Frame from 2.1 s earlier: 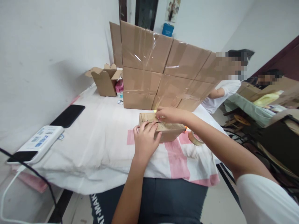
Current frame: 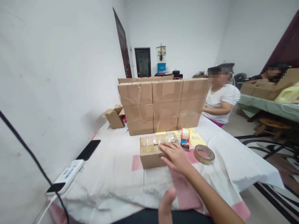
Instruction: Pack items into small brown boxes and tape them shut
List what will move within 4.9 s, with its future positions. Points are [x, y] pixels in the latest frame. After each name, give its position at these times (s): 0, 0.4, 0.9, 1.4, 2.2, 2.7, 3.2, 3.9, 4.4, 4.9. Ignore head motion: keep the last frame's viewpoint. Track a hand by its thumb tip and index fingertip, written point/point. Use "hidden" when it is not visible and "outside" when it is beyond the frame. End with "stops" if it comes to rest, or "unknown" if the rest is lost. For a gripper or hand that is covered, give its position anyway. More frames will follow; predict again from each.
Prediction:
small brown cardboard box: [158, 150] [159, 151] [159, 150] [160, 151] [224, 147] [214, 124] [210, 122] stops
right hand: [162, 157]/[158, 146] [163, 157]/[159, 145] [162, 156]/[158, 144] [174, 152]/[173, 138] [235, 155]/[249, 147] [209, 128]/[232, 126] [152, 124]/[151, 123] [121, 121]/[123, 118] [123, 120]/[124, 120] [120, 121]/[121, 120]

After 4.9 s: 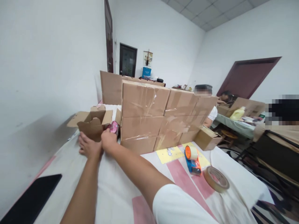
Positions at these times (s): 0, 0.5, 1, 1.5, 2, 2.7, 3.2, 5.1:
small brown cardboard box: [93, 125] [95, 123] [95, 123] [81, 130] [109, 193] outside [193, 223] outside
pink and white soft packet: [113, 128] [113, 130] [113, 130] [97, 142] [197, 189] [253, 223] outside outside
left hand: [104, 136]/[81, 132] [103, 135]/[84, 129] [104, 131]/[82, 127] [92, 144]/[58, 139] outside outside outside outside
right hand: [106, 136]/[106, 134] [105, 141]/[106, 137] [104, 142]/[105, 134] [98, 136]/[97, 136] [194, 158]/[196, 163] [227, 190]/[231, 202] [191, 220]/[180, 220] outside

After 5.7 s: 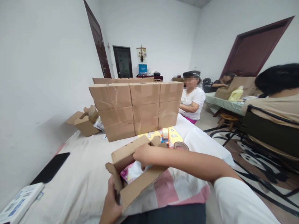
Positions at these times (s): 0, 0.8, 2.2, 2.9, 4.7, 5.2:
right hand: [143, 170]/[139, 163] [143, 171]/[143, 166] stops

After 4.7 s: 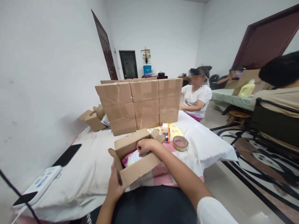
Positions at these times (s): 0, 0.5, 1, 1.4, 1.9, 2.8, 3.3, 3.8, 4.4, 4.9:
small brown cardboard box: [137, 158] [136, 157] [138, 159] [139, 154] [138, 155] [141, 154] [137, 153] stops
pink and white soft packet: [132, 159] [132, 159] [138, 154] [138, 154] hidden hidden hidden hidden hidden hidden
orange and blue tape dispenser: [165, 132] [165, 132] [165, 132] [165, 132] [165, 132] [165, 132] [164, 134] [162, 136] [160, 135] [170, 138]
left hand: [131, 176]/[118, 158] [129, 177]/[118, 159] [128, 167]/[117, 152] [125, 167]/[122, 152] [119, 157]/[118, 146] [134, 156]/[137, 149] [136, 157]/[138, 146] stops
right hand: [141, 157]/[141, 155] [142, 155]/[141, 155] [143, 137]/[143, 139] [165, 131]/[157, 130] [155, 135]/[148, 136] [154, 137]/[151, 138] unknown

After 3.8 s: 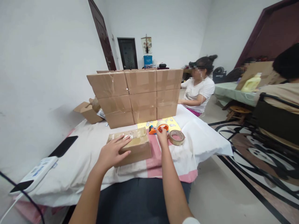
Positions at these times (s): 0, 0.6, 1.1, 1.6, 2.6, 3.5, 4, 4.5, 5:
small brown cardboard box: [131, 146] [131, 145] [130, 146] [131, 146] [128, 139] stops
orange and blue tape dispenser: [159, 129] [156, 128] [166, 132] [165, 132] [159, 135] stops
left hand: [129, 150]/[131, 139] [129, 150]/[131, 139] [129, 150]/[131, 139] [128, 149]/[130, 138] [144, 144]/[143, 140] [155, 147]/[157, 152] [158, 151]/[160, 156] [159, 153]/[161, 160] [158, 152]/[159, 159]
right hand: [157, 129]/[158, 128] [159, 125]/[159, 128] [174, 126]/[169, 125] [171, 126]/[169, 122] [165, 129]/[161, 126] unknown

